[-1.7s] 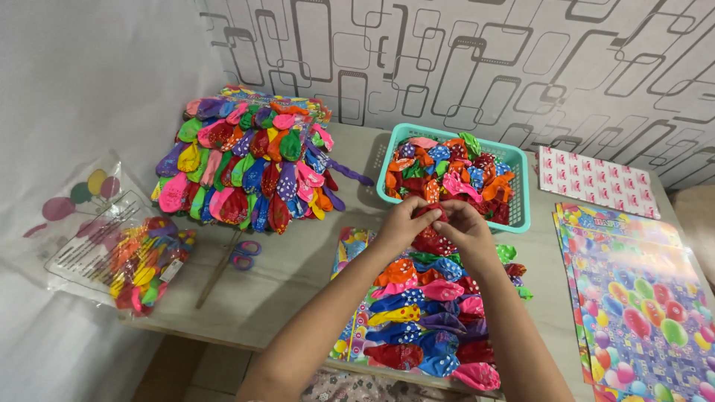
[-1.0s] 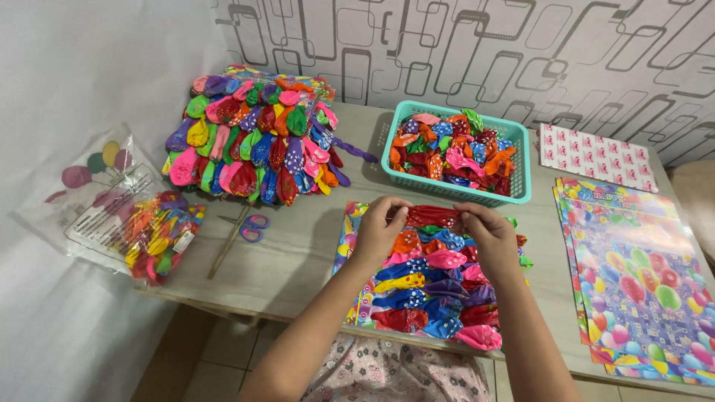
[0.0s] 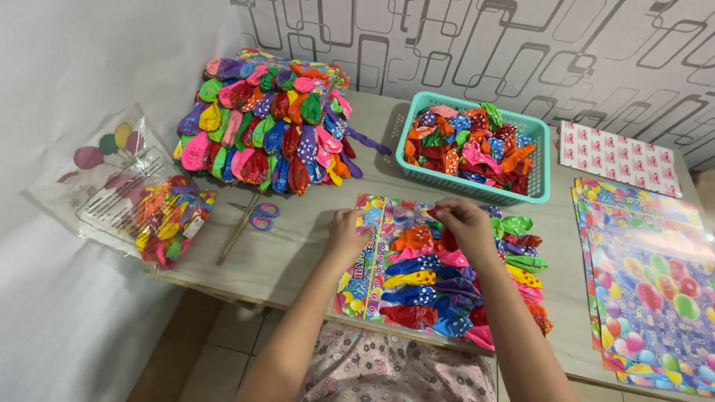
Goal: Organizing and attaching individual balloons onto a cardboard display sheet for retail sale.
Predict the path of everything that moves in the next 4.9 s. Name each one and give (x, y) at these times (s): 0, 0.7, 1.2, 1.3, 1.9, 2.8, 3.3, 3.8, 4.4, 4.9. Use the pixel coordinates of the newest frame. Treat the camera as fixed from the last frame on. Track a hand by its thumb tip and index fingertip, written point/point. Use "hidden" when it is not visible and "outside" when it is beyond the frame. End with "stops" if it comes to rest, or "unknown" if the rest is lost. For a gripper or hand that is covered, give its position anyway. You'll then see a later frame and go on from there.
red balloon: (447, 236) hidden hidden hidden hidden hidden hidden hidden (419, 234) (412, 229)
left hand: (372, 231)/(364, 214) (375, 235)/(372, 227) (373, 234)/(375, 224) (372, 235)/(374, 224) (372, 234)/(373, 225) (371, 234)/(373, 223) (372, 235)/(370, 222) (372, 238)/(375, 234) (358, 233)/(353, 204) (394, 248)/(388, 225)
right hand: (441, 212)/(441, 204) (399, 233)/(397, 231) (396, 238)/(394, 238) (394, 241)/(394, 238) (394, 238)/(395, 232) (392, 241)/(389, 240) (394, 240)/(392, 241) (394, 242)/(392, 241) (439, 237)/(432, 221) (400, 262)/(416, 228)

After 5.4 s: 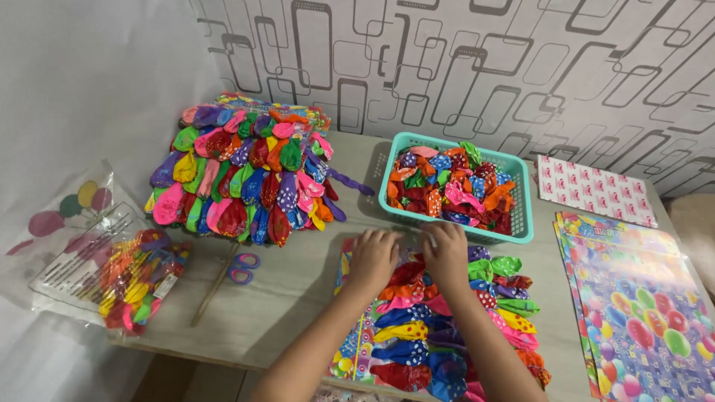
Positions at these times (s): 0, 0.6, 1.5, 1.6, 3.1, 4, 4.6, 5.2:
green balloon: hidden (414, 180) (417, 278) (417, 279) (389, 276) (392, 278) (393, 278) (400, 274)
left hand: (400, 247)/(400, 238) (401, 196)/(404, 182) (393, 249)/(393, 249) (400, 253)/(400, 250) (359, 271)/(342, 254) (359, 271)/(360, 269) (360, 270)/(360, 269) (358, 279)/(360, 267)
right hand: (422, 238)/(422, 230) (416, 193)/(419, 188) (435, 275)/(431, 265) (432, 273)/(426, 261) (388, 270)/(386, 268) (386, 272)/(384, 271) (384, 272)/(384, 270) (391, 272)/(393, 269)

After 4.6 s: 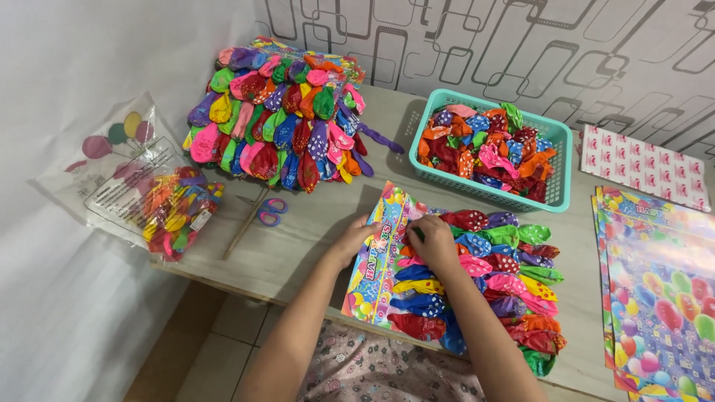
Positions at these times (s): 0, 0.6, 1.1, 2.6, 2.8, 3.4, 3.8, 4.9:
pink balloon: (496, 160) (496, 160) (496, 160) (501, 162) (515, 178) (442, 204) (441, 236) (417, 216)
left hand: (385, 225)/(385, 224) (383, 233)/(385, 223) (379, 224)/(385, 197) (493, 189)/(501, 173) (511, 193)/(508, 172) (422, 187)/(422, 182) (430, 215)/(433, 207) (385, 221)/(380, 202)
right hand: (408, 231)/(408, 229) (415, 230)/(417, 228) (429, 229)/(423, 211) (513, 176)/(505, 165) (510, 180)/(511, 171) (453, 226)/(458, 209) (426, 216)/(431, 202) (418, 216)/(416, 211)

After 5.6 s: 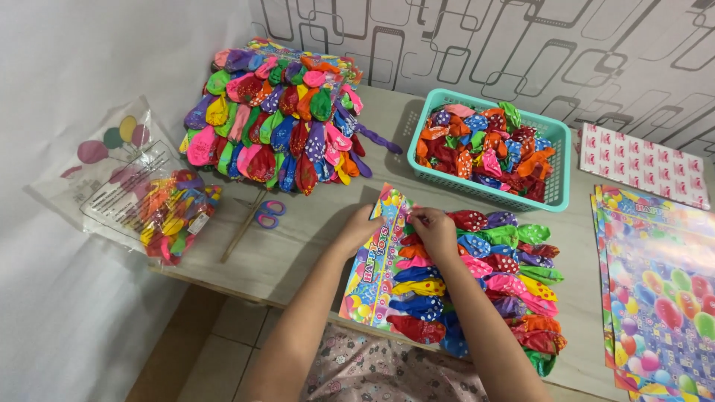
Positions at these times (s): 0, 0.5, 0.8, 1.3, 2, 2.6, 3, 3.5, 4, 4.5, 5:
pink balloon: (416, 217) (416, 211) (416, 210) (410, 209) (414, 209) (427, 212) (430, 219) stops
left hand: (391, 221)/(389, 218) (381, 218)/(384, 216) (381, 218)/(385, 215) (380, 217)/(384, 212) (379, 218)/(383, 212) (406, 237)/(411, 216) (408, 238)/(410, 220) (416, 246)/(414, 221) (436, 253)/(426, 226) (436, 253)/(427, 225) (428, 236)/(427, 216)
right hand: (412, 219)/(410, 216) (406, 225)/(407, 222) (408, 223)/(408, 221) (408, 220)/(408, 215) (413, 225)/(408, 216) (426, 232)/(425, 223) (437, 235)/(443, 231) (413, 259)/(427, 224) (423, 261)/(431, 227) stops

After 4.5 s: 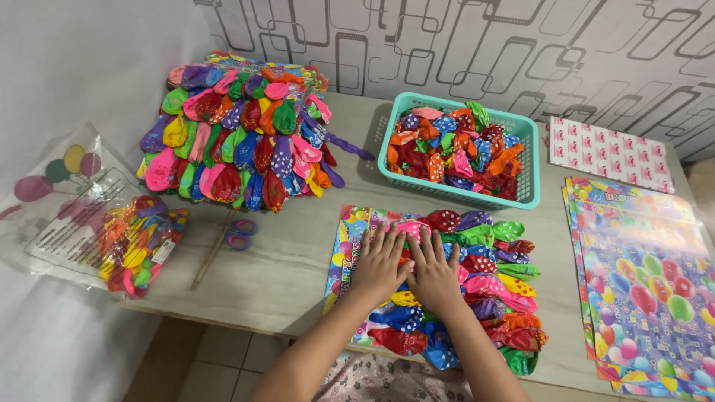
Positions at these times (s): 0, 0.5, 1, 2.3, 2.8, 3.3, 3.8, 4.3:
blue polka-dot balloon: (483, 152) (483, 152) hidden (411, 268) (411, 267) (394, 268) (400, 216) (396, 222)
left hand: (415, 262)/(404, 234) (405, 246)/(403, 225) (454, 170)/(461, 160) (392, 272)/(398, 266) (386, 263)/(386, 254) (389, 272)/(393, 264) (357, 234)/(338, 213) (363, 233)/(362, 221)
right hand: (404, 269)/(409, 236) (398, 272)/(405, 238) (462, 163)/(471, 163) (426, 269)/(432, 262) (429, 268)/(431, 265) (393, 270)/(393, 258) (396, 219)/(392, 213) (395, 223)/(390, 218)

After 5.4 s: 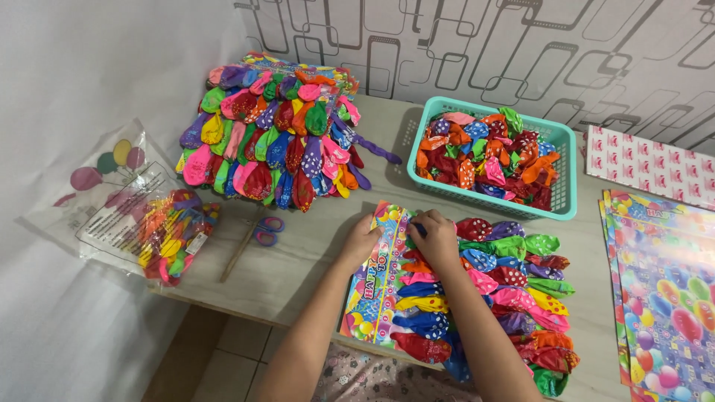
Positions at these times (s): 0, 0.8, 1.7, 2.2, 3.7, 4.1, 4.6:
blue polka-dot balloon: (418, 229) (419, 228) (416, 229) (418, 225) (441, 232) stops
left hand: (384, 232)/(388, 217) (383, 232)/(387, 216) (381, 231)/(387, 216) (381, 231)/(387, 216) (421, 285)/(422, 256) (452, 362)/(460, 350) (476, 373)/(506, 341)
right hand: (411, 226)/(412, 224) (412, 224)/(412, 223) (413, 225)/(411, 222) (413, 224)/(417, 214) (512, 321)/(523, 290) (496, 373)/(506, 355) (542, 391)/(569, 352)

